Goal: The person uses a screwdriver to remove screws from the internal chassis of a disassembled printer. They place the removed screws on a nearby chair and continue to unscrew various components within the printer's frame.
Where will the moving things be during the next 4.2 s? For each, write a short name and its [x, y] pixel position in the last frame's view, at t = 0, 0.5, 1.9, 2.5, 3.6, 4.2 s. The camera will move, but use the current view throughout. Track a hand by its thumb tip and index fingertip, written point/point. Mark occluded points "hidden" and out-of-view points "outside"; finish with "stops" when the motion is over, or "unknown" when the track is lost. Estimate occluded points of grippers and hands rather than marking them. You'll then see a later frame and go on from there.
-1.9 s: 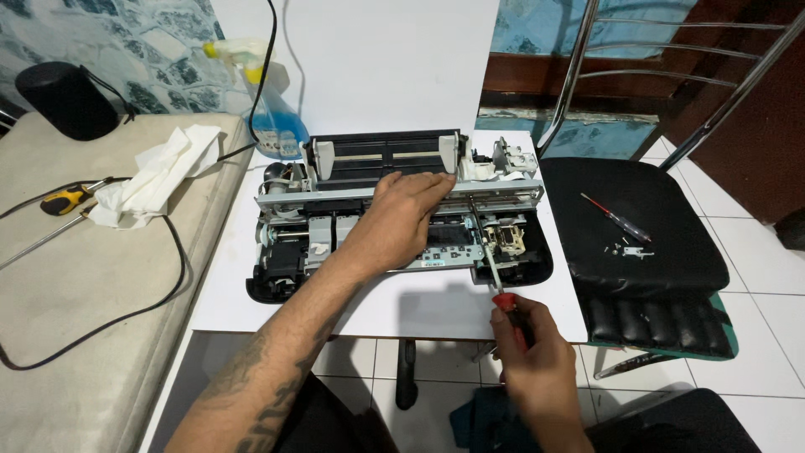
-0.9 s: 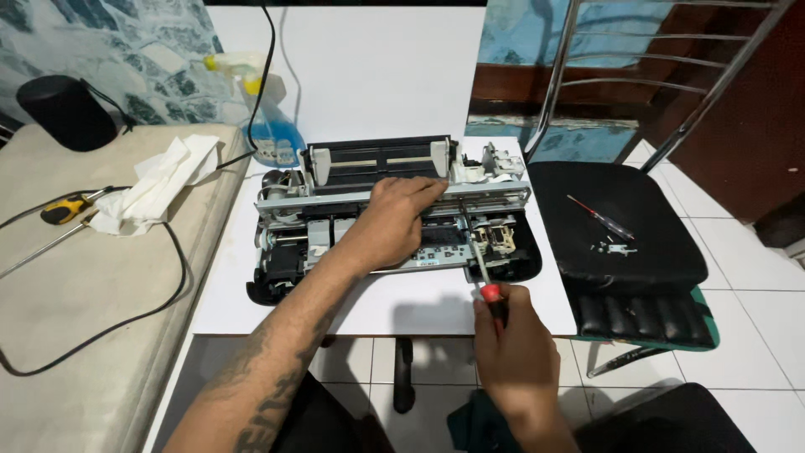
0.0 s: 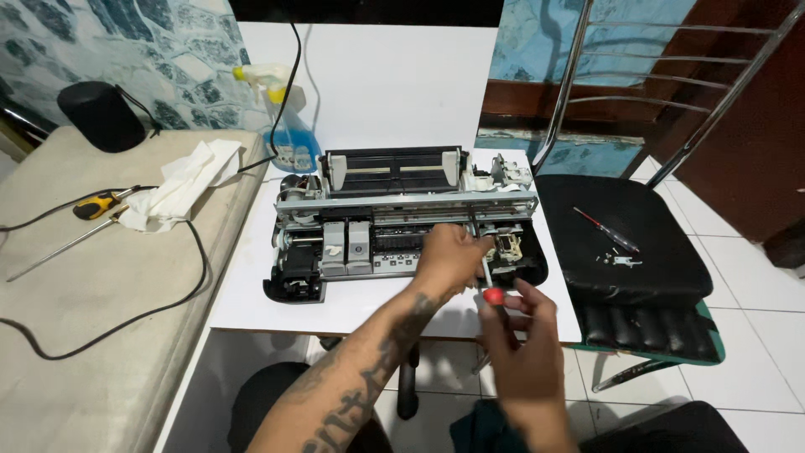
left hand: [492, 238]/[482, 259] [499, 238]/[477, 246] [476, 234]/[479, 242] [480, 234]/[475, 237] [481, 235]/[481, 240] [486, 239]/[481, 241]
right hand: [485, 306]/[514, 284] [488, 316]/[504, 296] [519, 318]/[472, 313] [531, 321]/[482, 314] [504, 331]/[489, 313] [510, 334]/[494, 321]

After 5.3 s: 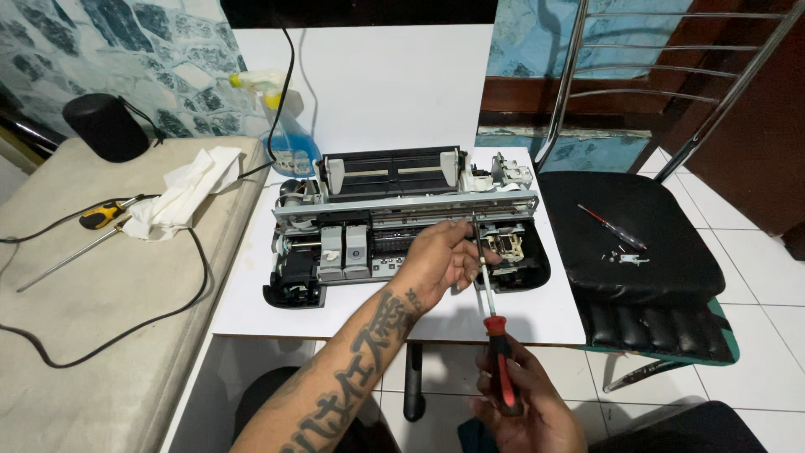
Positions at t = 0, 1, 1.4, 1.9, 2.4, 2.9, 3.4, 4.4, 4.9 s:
red and black screwdriver: [493, 318] [626, 385] [701, 386] [704, 367] [678, 368] [564, 316] [543, 293] stops
small metal screw: [474, 220] [580, 255] [637, 245] [621, 247] hidden hidden hidden hidden hidden
left hand: [467, 223]/[468, 233] [571, 250]/[580, 253] [614, 273]/[636, 250] [597, 266]/[614, 253] [605, 285]/[624, 278] [508, 246]/[489, 273] [480, 216]/[486, 185] stops
right hand: [513, 363]/[498, 337] [635, 440]/[619, 392] [705, 438]/[691, 397] [711, 417]/[705, 388] [692, 425]/[678, 378] [573, 346]/[562, 329] [551, 319]/[540, 306] stops

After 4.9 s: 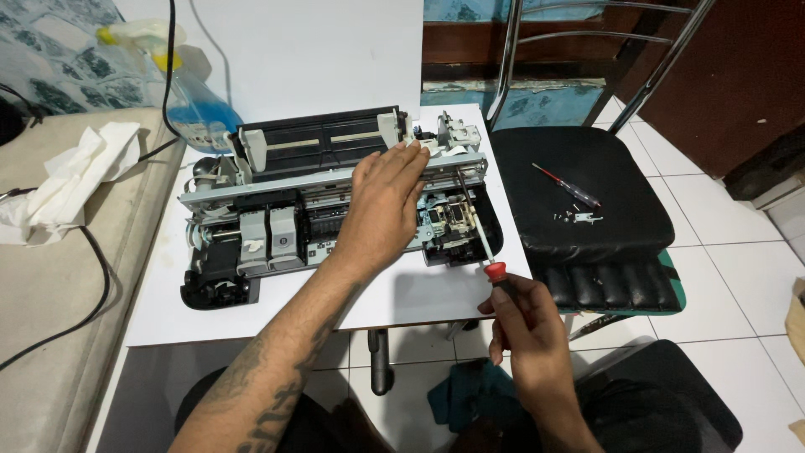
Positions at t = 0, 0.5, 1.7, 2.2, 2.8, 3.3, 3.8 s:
left hand: [418, 185]/[429, 150] [413, 186]/[429, 155] [454, 223]/[481, 211] [466, 237]/[497, 218] [471, 232]/[490, 222] stops
right hand: [501, 294]/[494, 280] [522, 278]/[487, 272] [476, 309]/[480, 264] [481, 298]/[493, 266] [519, 286]/[492, 285] [534, 286]/[493, 290] [532, 293]/[511, 294]

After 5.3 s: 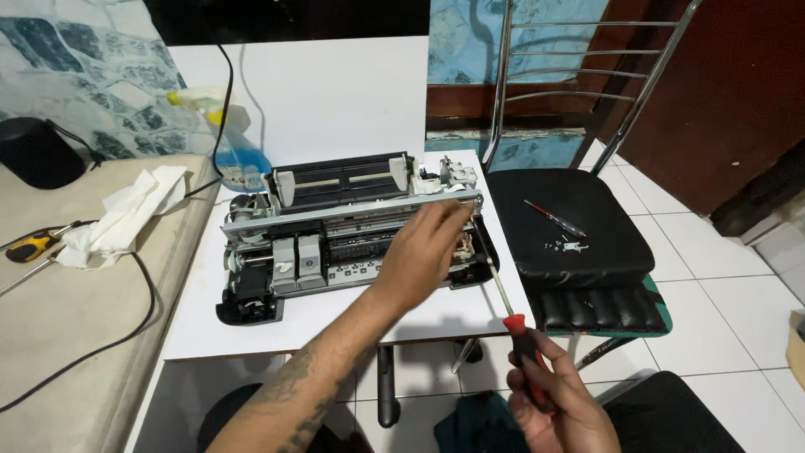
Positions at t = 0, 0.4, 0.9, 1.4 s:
red and black screwdriver: [512, 317] [528, 339] [649, 353] [656, 361]
small metal screw: [472, 208] [487, 233] [578, 238] [578, 235]
left hand: [461, 236]/[471, 203] [454, 251]/[485, 235] [554, 248]/[571, 248] [544, 244]/[570, 240]
right hand: [530, 360]/[527, 330] [553, 389]/[545, 356] [665, 414]/[665, 372] [671, 420]/[673, 384]

